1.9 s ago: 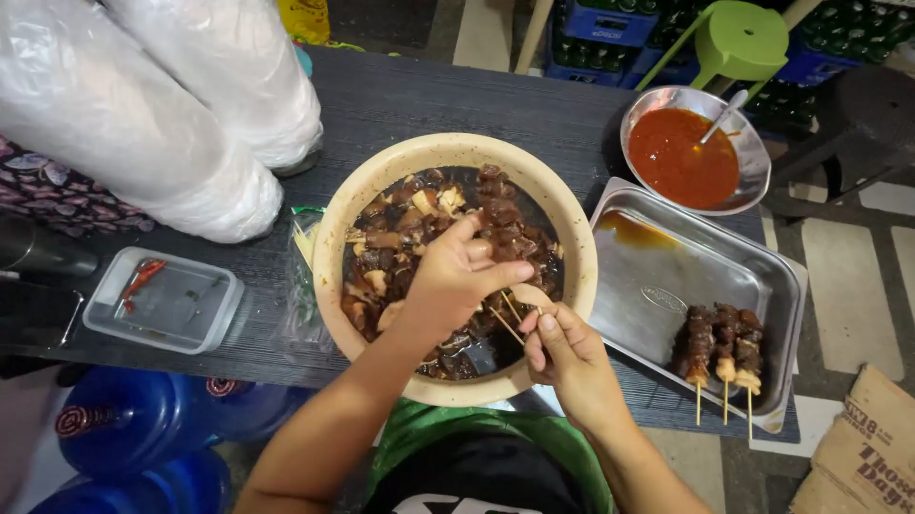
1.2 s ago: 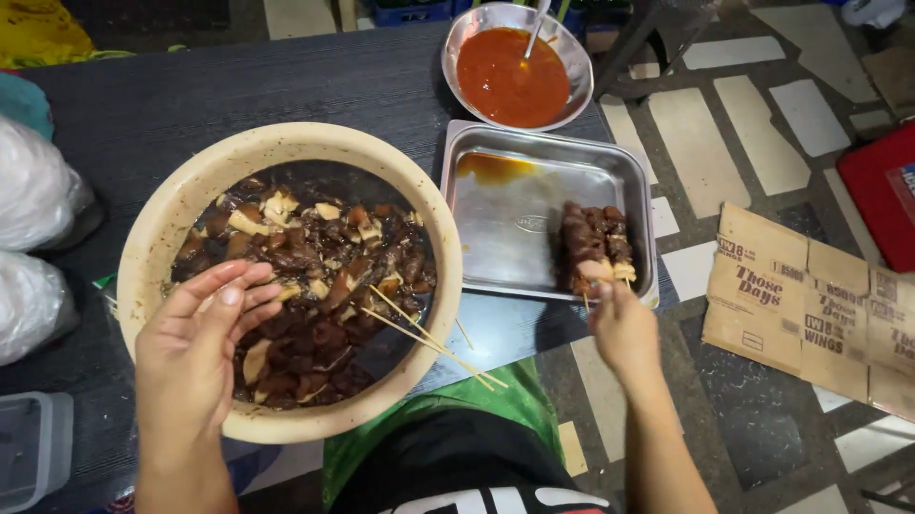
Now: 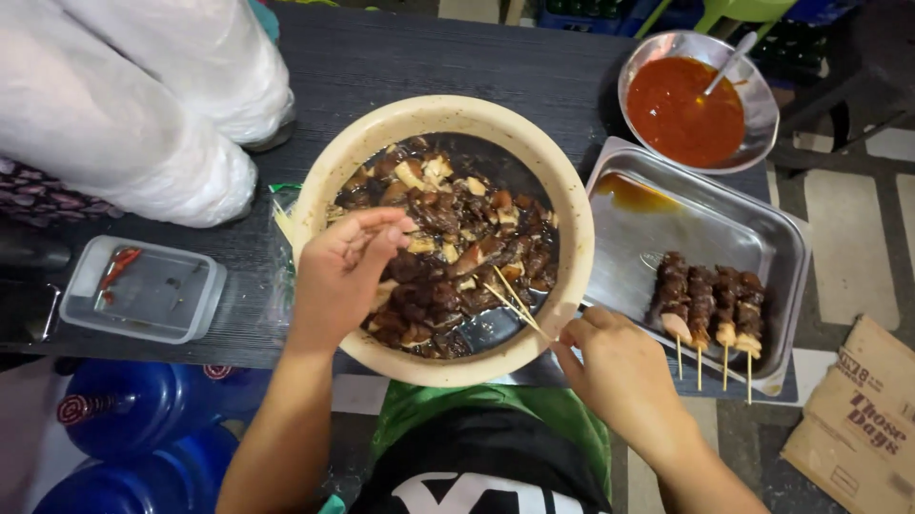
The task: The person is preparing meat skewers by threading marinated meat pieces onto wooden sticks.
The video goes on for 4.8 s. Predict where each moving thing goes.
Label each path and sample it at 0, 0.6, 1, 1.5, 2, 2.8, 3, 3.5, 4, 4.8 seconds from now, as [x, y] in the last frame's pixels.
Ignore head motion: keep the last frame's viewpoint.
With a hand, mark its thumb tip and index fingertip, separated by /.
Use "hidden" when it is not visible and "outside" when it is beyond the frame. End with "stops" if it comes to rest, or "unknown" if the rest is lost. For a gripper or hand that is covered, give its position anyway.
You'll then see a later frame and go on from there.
wooden skewer stick: [529, 318] [549, 307] [547, 270] [511, 261] [512, 253] [516, 256] [517, 255] [517, 260] [513, 263] [507, 254]
pale fatty meat piece: hidden hidden hidden [441, 165] [477, 183] [469, 178] [472, 179] [470, 182] [470, 185] [474, 179]
left hand: [396, 232]/[407, 215] [441, 202]/[454, 200] [430, 168]/[398, 184] [435, 153]/[437, 147] [475, 185]/[469, 154] [479, 180]/[471, 134] [481, 184]/[468, 128] [479, 186]/[467, 137] [479, 193]/[473, 149] [483, 175]/[470, 128]
right hand: [554, 347]/[569, 345] [602, 348]/[591, 333] [590, 330]/[562, 321] [549, 311]/[526, 323] [546, 306]/[525, 315] [552, 308]/[530, 314] [553, 308]/[531, 315] [551, 313]/[530, 323] [545, 313]/[524, 324] [535, 310]/[516, 318]

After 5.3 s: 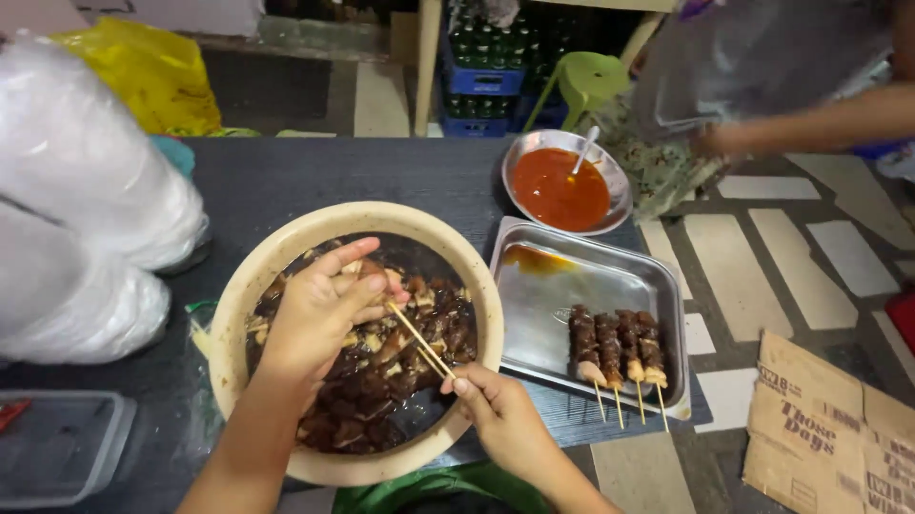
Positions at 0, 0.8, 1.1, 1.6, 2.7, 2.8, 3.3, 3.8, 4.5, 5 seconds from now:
wooden skewer stick: [422, 340] [405, 343] [398, 340] [399, 355] [382, 358] [383, 357] [381, 349] [379, 355] [402, 315] [369, 342]
pale fatty meat piece: [377, 280] [357, 287] [353, 291] [354, 297] [336, 299] [335, 300] [338, 299] [341, 315] [417, 343] [396, 371]
left hand: [383, 277]/[382, 244] [359, 285]/[365, 256] [323, 254]/[386, 271] [338, 261]/[378, 276] [325, 293]/[359, 305] [327, 294]/[359, 307] [293, 266]/[360, 274] [314, 283]/[349, 300] [285, 287]/[302, 287] [287, 287]/[310, 297]
right hand: [456, 380]/[443, 396] [435, 387]/[423, 400] [428, 390]/[417, 406] [429, 406]/[415, 419] [406, 400]/[398, 423] [406, 399]/[399, 420] [405, 390]/[399, 415] [399, 396]/[391, 418] [433, 363]/[418, 381] [412, 389]/[401, 413]

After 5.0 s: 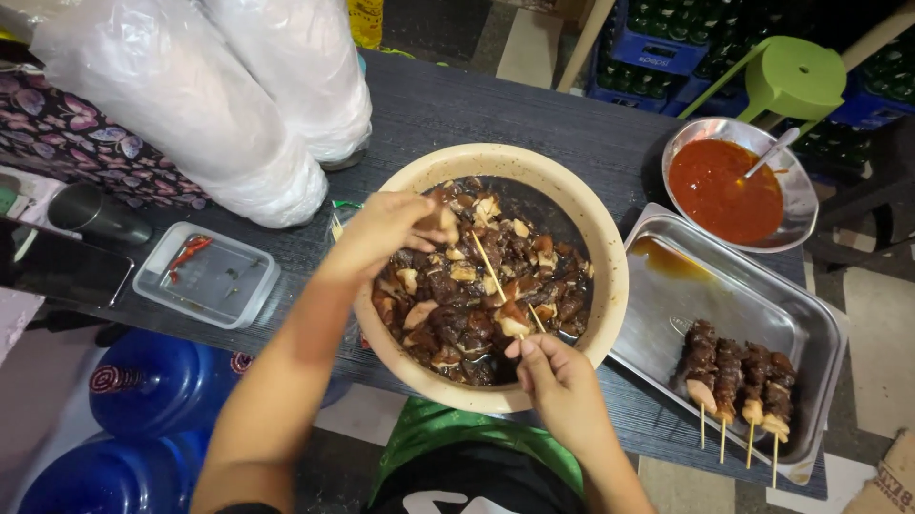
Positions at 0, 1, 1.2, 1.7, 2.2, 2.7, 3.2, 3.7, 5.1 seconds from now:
wooden skewer stick: [496, 284] [516, 287] [518, 287] [517, 286] [514, 286] [516, 287] [528, 288] [521, 289] [519, 288]
pale fatty meat piece: [513, 320] [529, 322] stops
dark marinated meat piece: hidden hidden [467, 186] [492, 210] [496, 222] [505, 237] [510, 228] [515, 248] [505, 252]
left hand: [439, 209]/[455, 224] [447, 211]/[441, 216] [460, 183]/[438, 199] [487, 215]/[490, 204] [497, 223]/[501, 215] [505, 228]/[500, 222] [499, 216]/[485, 199] [511, 234]/[507, 218] [515, 214]/[510, 201]
right hand: [525, 342]/[506, 360] [539, 346]/[520, 359] [544, 346]/[524, 361] [540, 348]/[519, 356] [542, 350]/[521, 352] [544, 348]/[523, 351] [547, 345]/[528, 349] [539, 349]/[519, 351] [544, 348]/[526, 355]

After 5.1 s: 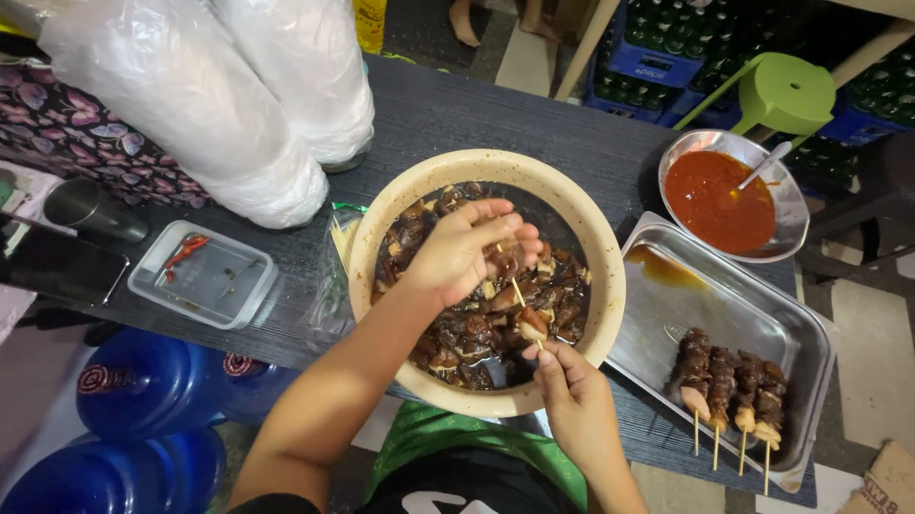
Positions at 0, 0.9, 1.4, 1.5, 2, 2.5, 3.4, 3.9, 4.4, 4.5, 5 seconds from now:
wooden skewer stick: [519, 294] [518, 292] [530, 271] [537, 272] [524, 291] [522, 294] stops
dark marinated meat piece: [506, 258] [511, 255] [537, 293] [541, 287] [534, 307] [530, 307] [518, 297] stops
left hand: [517, 221]/[511, 208] [502, 224]/[488, 194] [532, 266]/[515, 224] [534, 266]/[521, 221] [450, 231]/[451, 230] [430, 223]/[467, 205] [498, 219]/[504, 221] [493, 213]/[506, 211] [498, 213]/[501, 207] [499, 219]/[503, 213] [491, 203]/[496, 210]
right hand: [543, 354]/[525, 361] [535, 355]/[516, 355] [547, 341]/[524, 341] [551, 340]/[529, 339] [554, 349]/[541, 380] [556, 356]/[536, 349] [546, 354]/[528, 348] stops

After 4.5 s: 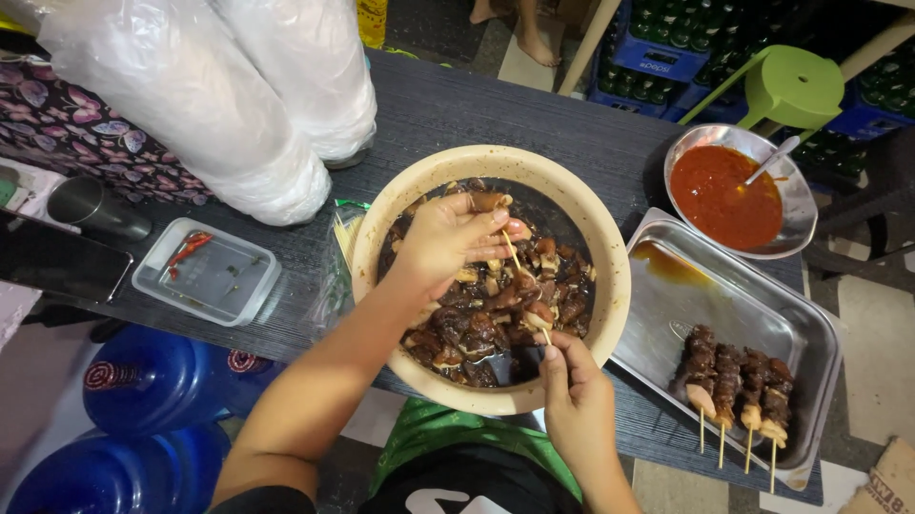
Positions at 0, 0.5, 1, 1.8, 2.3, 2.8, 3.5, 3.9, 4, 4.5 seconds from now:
wooden skewer stick: [525, 288] [519, 289] [517, 291] [519, 292] [514, 291] [504, 295] [512, 269] [515, 269] [513, 270] [514, 278]
pale fatty meat piece: [538, 318] [532, 322] [530, 322] [531, 322] [524, 321] [510, 317] [520, 306] [525, 316] [522, 320] [525, 323]
dark marinated meat piece: [526, 293] [521, 296] [518, 296] [519, 297] [514, 296] [502, 295] [514, 272] [516, 274] [521, 293] [517, 293]
light brown marinated meat piece: [490, 204] [488, 226] [487, 221] [491, 230] [486, 232] [494, 247] [508, 242] [509, 242] [508, 247] [506, 255]
left hand: [503, 215]/[508, 208] [495, 199]/[500, 205] [502, 211]/[504, 210] [491, 204]/[504, 211] [486, 208]/[502, 214] [489, 224]/[509, 231] [532, 286]/[525, 254] [534, 292]/[532, 277] [524, 274]/[505, 234] [406, 231]/[414, 229]
right hand: [551, 350]/[537, 340] [546, 354]/[533, 343] [542, 351]/[529, 339] [542, 351]/[529, 343] [535, 349]/[524, 337] [522, 346]/[505, 339] [530, 332]/[514, 340] [531, 333]/[516, 340] [530, 337]/[514, 346] [535, 340]/[519, 348]

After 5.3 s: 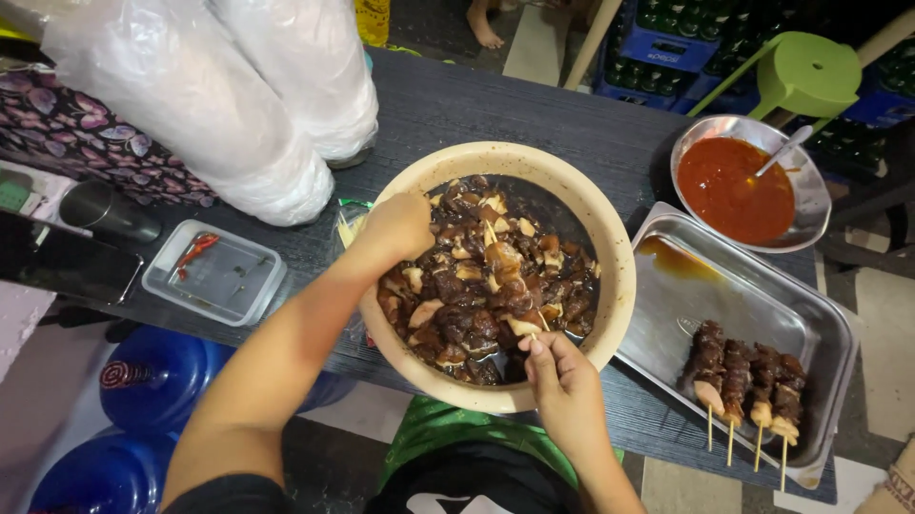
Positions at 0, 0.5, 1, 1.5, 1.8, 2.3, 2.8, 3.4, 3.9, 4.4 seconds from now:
wooden skewer stick: [510, 283] [511, 283] [516, 284] [530, 287] [867, 321] outside [605, 295] [542, 298] [536, 295] [527, 292]
pale fatty meat piece: [525, 326] [526, 327] [530, 327] [548, 332] [827, 351] outside [610, 348] [556, 344] [552, 339] [539, 334]
dark marinated meat piece: [515, 297] [517, 300] [522, 298] [538, 305] [864, 325] outside [606, 313] [546, 313] [540, 309] [531, 306]
light brown marinated meat piece: [502, 261] [503, 263] [509, 263] [522, 265] [902, 287] outside [604, 272] [535, 276] [527, 274] [519, 271]
large dark meat chunk: hidden [462, 194] [488, 195] [485, 187] [463, 195] [459, 201] [500, 218] [506, 204] [504, 208] [504, 213]
left hand: [418, 233]/[416, 240] [463, 192]/[465, 186] [493, 206]/[491, 187] [495, 194]/[489, 175] [480, 214]/[461, 183] [457, 202]/[468, 193] [497, 233]/[509, 207] [517, 212]/[519, 203] [519, 223]/[516, 211] [512, 231]/[516, 220]
right hand: [535, 343]/[521, 353] [538, 345]/[522, 354] [541, 344]/[526, 354] [559, 350]/[541, 357] [817, 381]/[787, 385] outside [619, 371]/[597, 378] [567, 364]/[547, 373] [564, 358]/[544, 364] [549, 352]/[533, 363]

